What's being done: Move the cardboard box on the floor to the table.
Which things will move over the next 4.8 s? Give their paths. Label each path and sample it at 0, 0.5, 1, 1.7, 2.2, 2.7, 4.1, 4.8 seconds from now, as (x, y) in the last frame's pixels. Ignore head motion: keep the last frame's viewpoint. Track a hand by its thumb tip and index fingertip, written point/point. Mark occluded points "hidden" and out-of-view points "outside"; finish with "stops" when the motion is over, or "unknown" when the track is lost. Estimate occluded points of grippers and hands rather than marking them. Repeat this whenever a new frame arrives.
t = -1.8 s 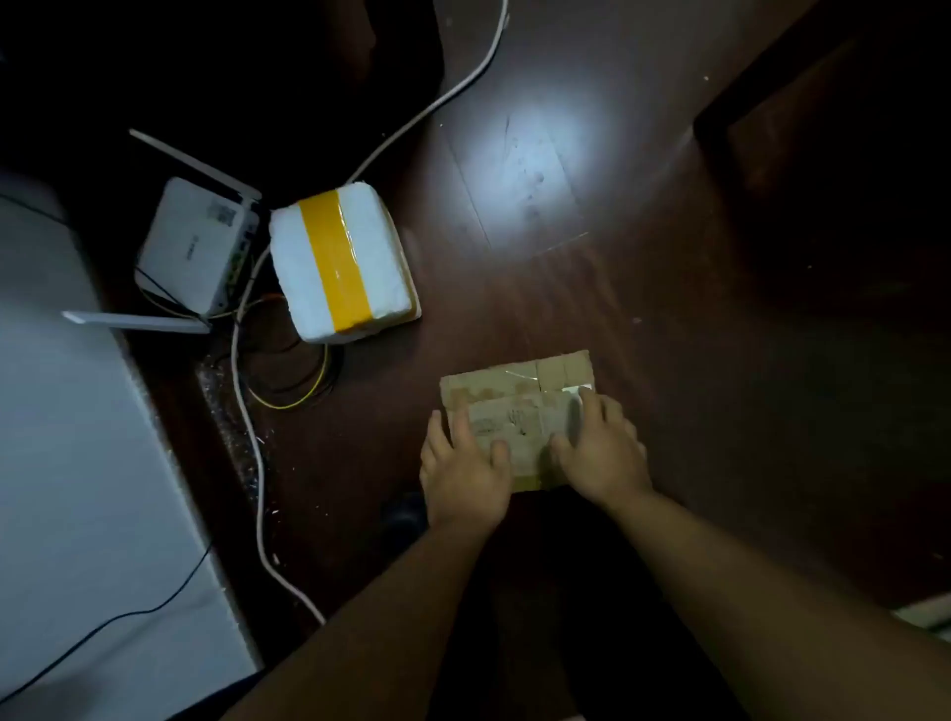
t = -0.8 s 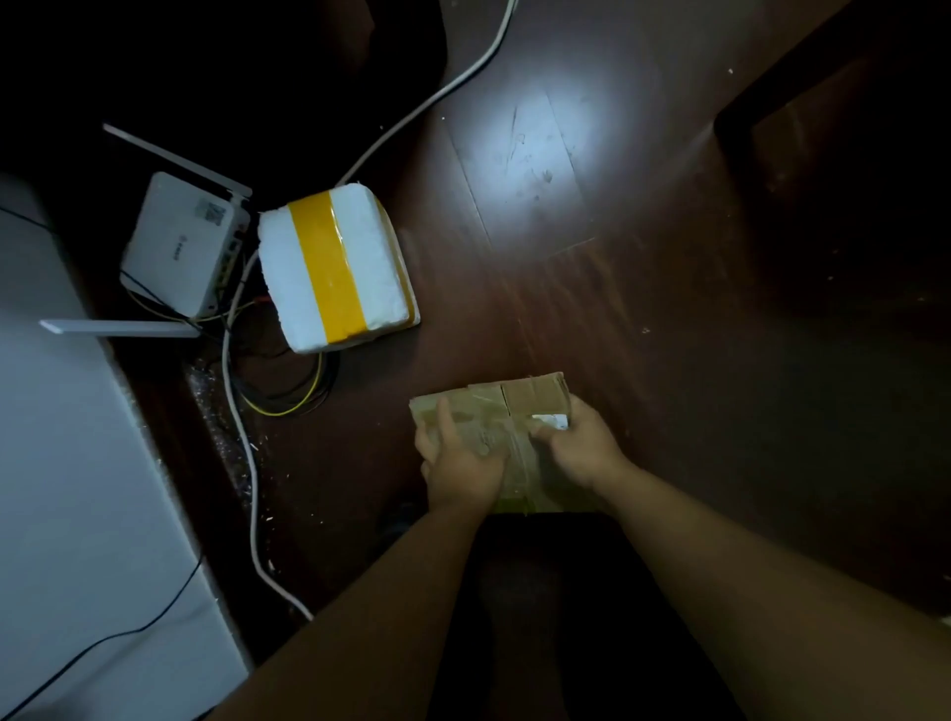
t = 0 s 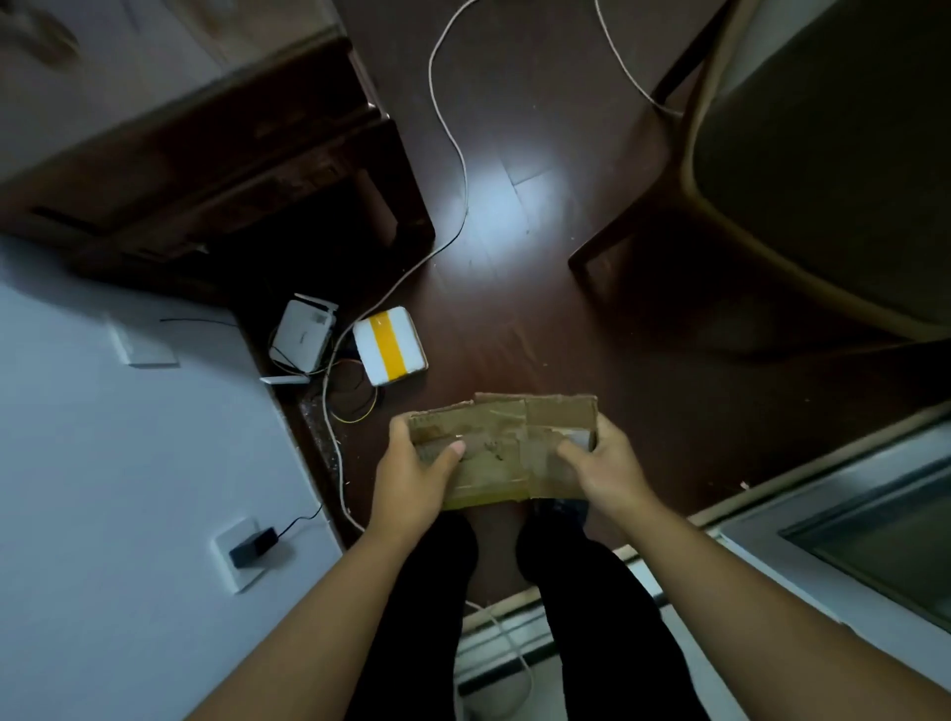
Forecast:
small brown cardboard box: (502, 449) (494, 586) (378, 541) outside hidden hidden hidden hidden
left hand: (460, 443)/(431, 423) (374, 565)/(267, 429) (221, 629)/(35, 386) (423, 64)/outside unknown
right hand: (553, 441)/(550, 419) (649, 550)/(737, 463) (612, 676)/(780, 409) unknown

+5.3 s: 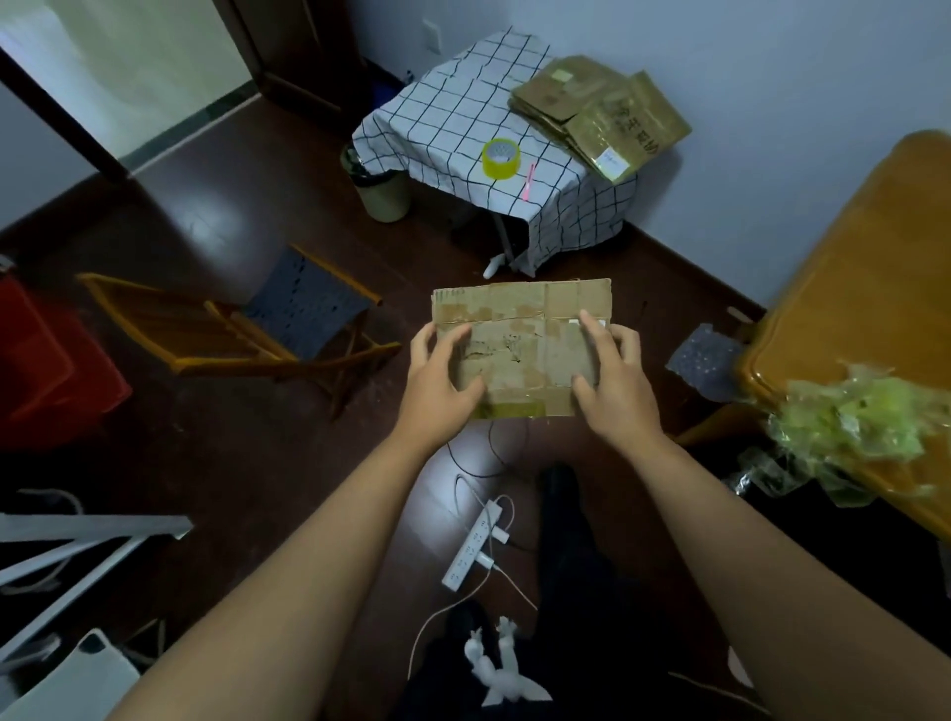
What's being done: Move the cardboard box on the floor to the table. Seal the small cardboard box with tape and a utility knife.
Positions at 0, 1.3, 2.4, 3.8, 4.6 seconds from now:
small brown cardboard box: (522, 348) (560, 147) (472, 15) (470, 74) (476, 120)
left hand: (481, 377)/(469, 326) (531, 161)/(524, 128) (445, 21)/outside (452, 67)/(465, 57) (472, 114)/(477, 95)
right hand: (579, 375)/(587, 312) (598, 171)/(602, 127) (501, 38)/(507, 2) (478, 88)/(502, 79) (479, 127)/(502, 120)

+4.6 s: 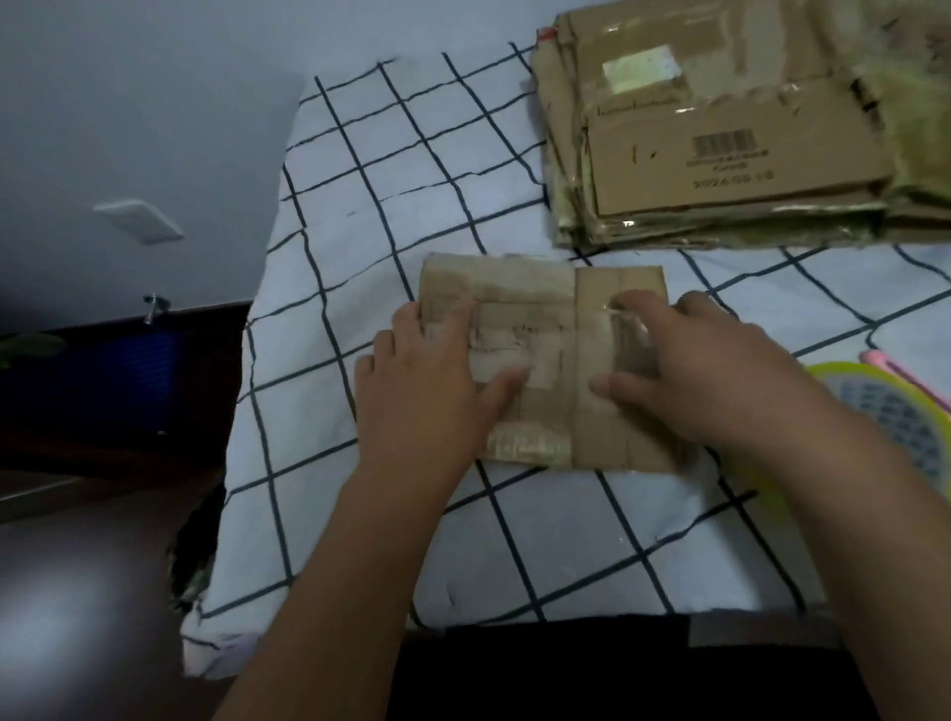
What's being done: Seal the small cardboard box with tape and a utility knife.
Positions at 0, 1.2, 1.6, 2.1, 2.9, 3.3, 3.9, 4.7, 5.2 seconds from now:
small brown cardboard box: (547, 364) (549, 553) (609, 555) (599, 530) (598, 556) (587, 521) (583, 530) (580, 515) (593, 494)
yellow roll of packing tape: (862, 442) (862, 442) (862, 442) (862, 442) (862, 442) (862, 442) (862, 442) (862, 442) (818, 447)
left hand: (522, 360)/(465, 292) (480, 566)/(298, 477) (556, 567)/(420, 467) (541, 556)/(484, 465) (498, 523)/(484, 464) (504, 479)/(373, 278) (552, 534)/(518, 395) (577, 535)/(586, 382) (575, 507)/(566, 371)
right hand: (592, 381)/(616, 301) (602, 660)/(772, 451) (634, 599)/(821, 414) (682, 552)/(723, 426) (750, 526)/(713, 457) (701, 466)/(794, 301) (715, 495)/(691, 388) (632, 548)/(655, 388) (941, 509)/(935, 413)

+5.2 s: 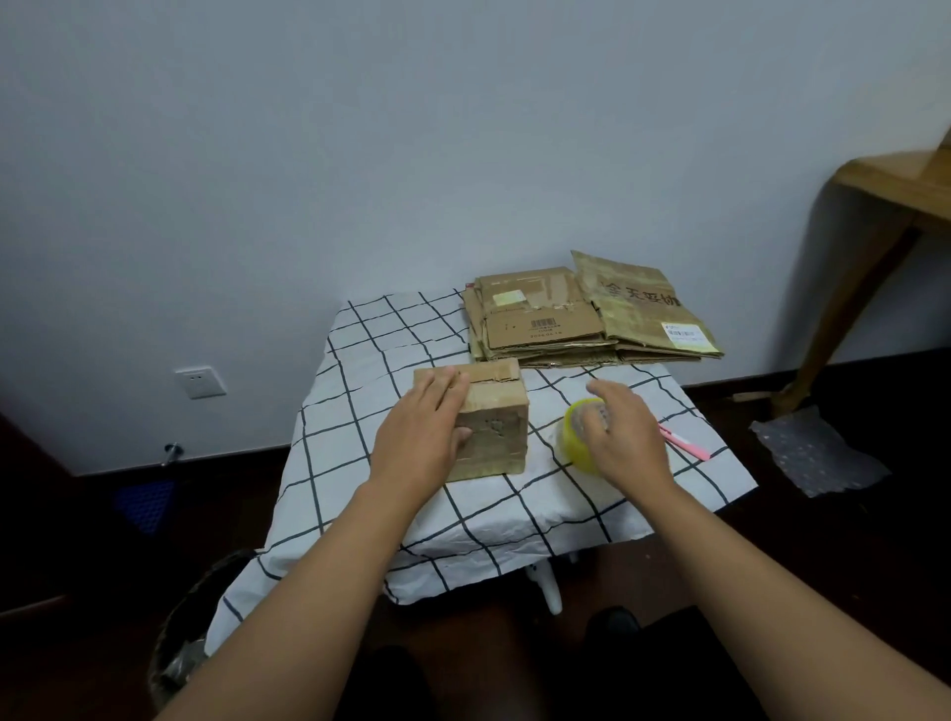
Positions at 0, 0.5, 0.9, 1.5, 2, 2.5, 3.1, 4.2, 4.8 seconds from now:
yellow roll of packing tape: (591, 434) (600, 432) (571, 352) (507, 362) (496, 365) (493, 366) (492, 368) (479, 360) (465, 347)
left hand: (469, 423)/(461, 367) (472, 423)/(459, 369) (475, 433)/(474, 390) (476, 394)/(466, 362) (465, 392)/(458, 324) (483, 386)/(470, 345) (493, 391)/(440, 341) (442, 358)/(441, 332) (410, 349)/(419, 334)
right hand: (586, 406)/(588, 384) (618, 458)/(607, 442) (574, 378)/(579, 371) (482, 385)/(481, 364) (518, 411)/(500, 401) (507, 403)/(512, 379) (517, 353)/(506, 341) (492, 336)/(482, 335) (499, 325)/(473, 330)

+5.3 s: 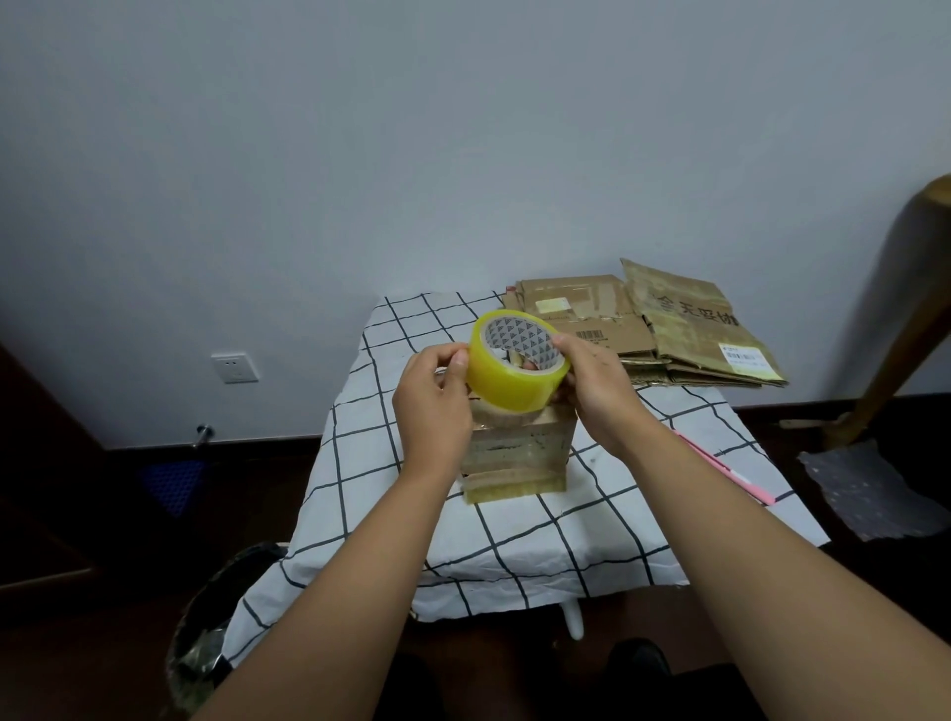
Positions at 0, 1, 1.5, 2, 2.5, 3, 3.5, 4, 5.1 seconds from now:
yellow roll of packing tape: (517, 360) (518, 352) (521, 354) (518, 356) (518, 359) (519, 358) (522, 364) (523, 368) (540, 365)
left hand: (454, 351)/(466, 347) (455, 361)/(474, 371) (455, 356)/(471, 375) (461, 360)/(467, 373) (460, 362)/(467, 381) (456, 361)/(465, 384) (426, 368)/(434, 388) (430, 390)/(442, 396) (432, 391)/(442, 396)
right hand: (555, 337)/(525, 348) (540, 366)/(545, 313) (555, 375)/(548, 325) (553, 371)/(545, 315) (527, 358)/(534, 352) (546, 364)/(541, 371) (545, 369)/(546, 351) (547, 368)/(540, 362) (556, 378)/(566, 361)

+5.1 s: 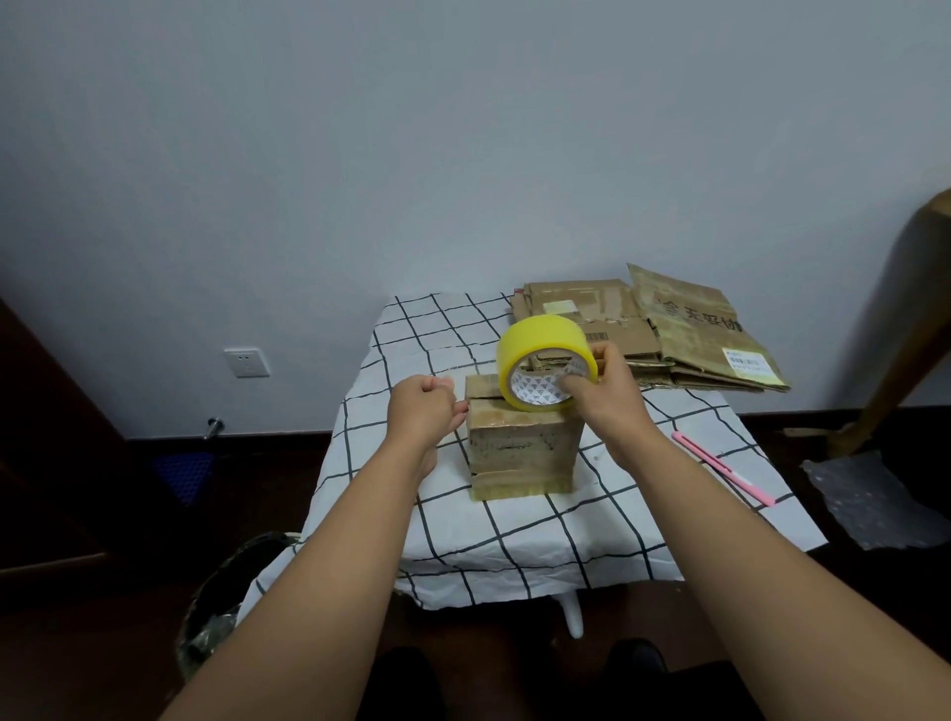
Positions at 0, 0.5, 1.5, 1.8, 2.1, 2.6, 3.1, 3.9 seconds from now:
yellow roll of packing tape: (547, 363) (545, 364) (543, 365) (542, 364) (542, 361) (559, 362) (574, 362) (602, 364)
left hand: (441, 386)/(451, 391) (456, 402)/(448, 402) (480, 444)/(469, 390) (500, 431)/(460, 382) (534, 422)/(474, 349) (529, 407)/(492, 355) (532, 407)/(502, 353) (546, 418)/(516, 352)
right hand: (561, 376)/(572, 360) (565, 372)/(559, 360) (555, 378)/(563, 360) (554, 377)/(567, 359) (553, 375)/(567, 357) (591, 365)/(594, 352) (590, 375)/(581, 365) (621, 368)/(615, 359)

